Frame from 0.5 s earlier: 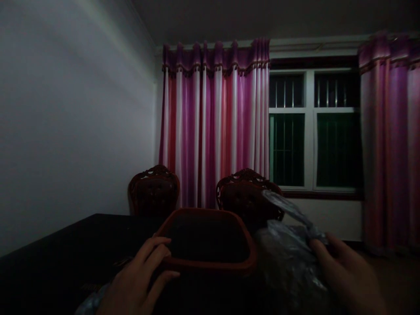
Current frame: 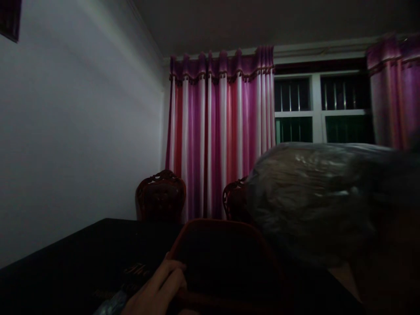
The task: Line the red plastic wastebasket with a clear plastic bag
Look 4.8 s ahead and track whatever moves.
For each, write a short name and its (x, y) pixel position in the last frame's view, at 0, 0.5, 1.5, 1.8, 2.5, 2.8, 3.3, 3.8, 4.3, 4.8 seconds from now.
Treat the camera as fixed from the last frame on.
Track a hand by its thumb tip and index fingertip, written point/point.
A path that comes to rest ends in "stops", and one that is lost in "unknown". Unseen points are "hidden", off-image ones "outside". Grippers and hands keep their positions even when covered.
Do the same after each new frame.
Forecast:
clear plastic bag: hidden (220, 261) (228, 267) (230, 272) (221, 270) (222, 259) (220, 254) (231, 268) (213, 255) (205, 256)
red plastic wastebasket: (222, 293) (224, 308) stops

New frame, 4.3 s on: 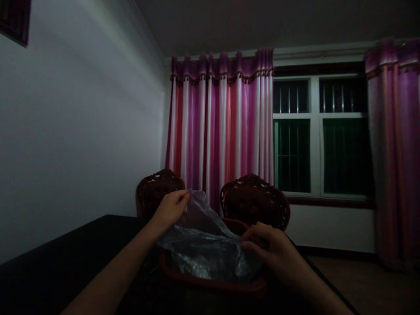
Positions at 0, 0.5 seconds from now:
left hand: (190, 193)/(190, 205) (179, 198)/(171, 204)
right hand: (244, 241)/(246, 245) (235, 238)/(241, 243)

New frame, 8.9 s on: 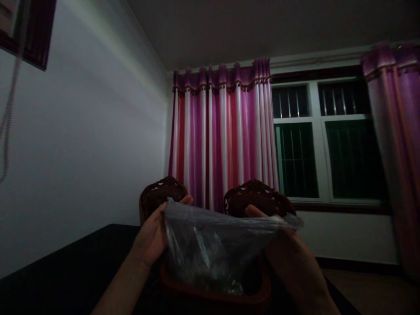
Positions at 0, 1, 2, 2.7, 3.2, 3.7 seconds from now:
clear plastic bag: (217, 247) (214, 272) (217, 264) (216, 267) (212, 273) (211, 268)
left hand: (173, 204)/(188, 200) (216, 254)/(223, 249) (219, 237)/(215, 256) (217, 248)/(217, 256) (212, 245)/(207, 245) unknown
right hand: (281, 215)/(256, 209) (212, 222)/(210, 238) (217, 234)/(218, 232) (218, 228)/(216, 240) (223, 249)/(211, 248) (211, 249)/(210, 250)

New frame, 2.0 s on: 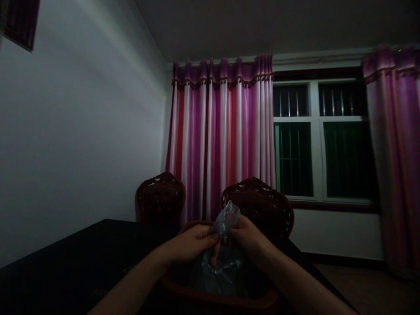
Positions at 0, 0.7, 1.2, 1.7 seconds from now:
clear plastic bag: (220, 262) (219, 266) (214, 272) (213, 267)
left hand: (223, 235)/(218, 255) (219, 246)/(218, 253) (213, 242)/(208, 242) unknown
right hand: (220, 231)/(220, 229) (221, 225)/(219, 237) (225, 247)/(213, 246) (213, 246)/(212, 248)

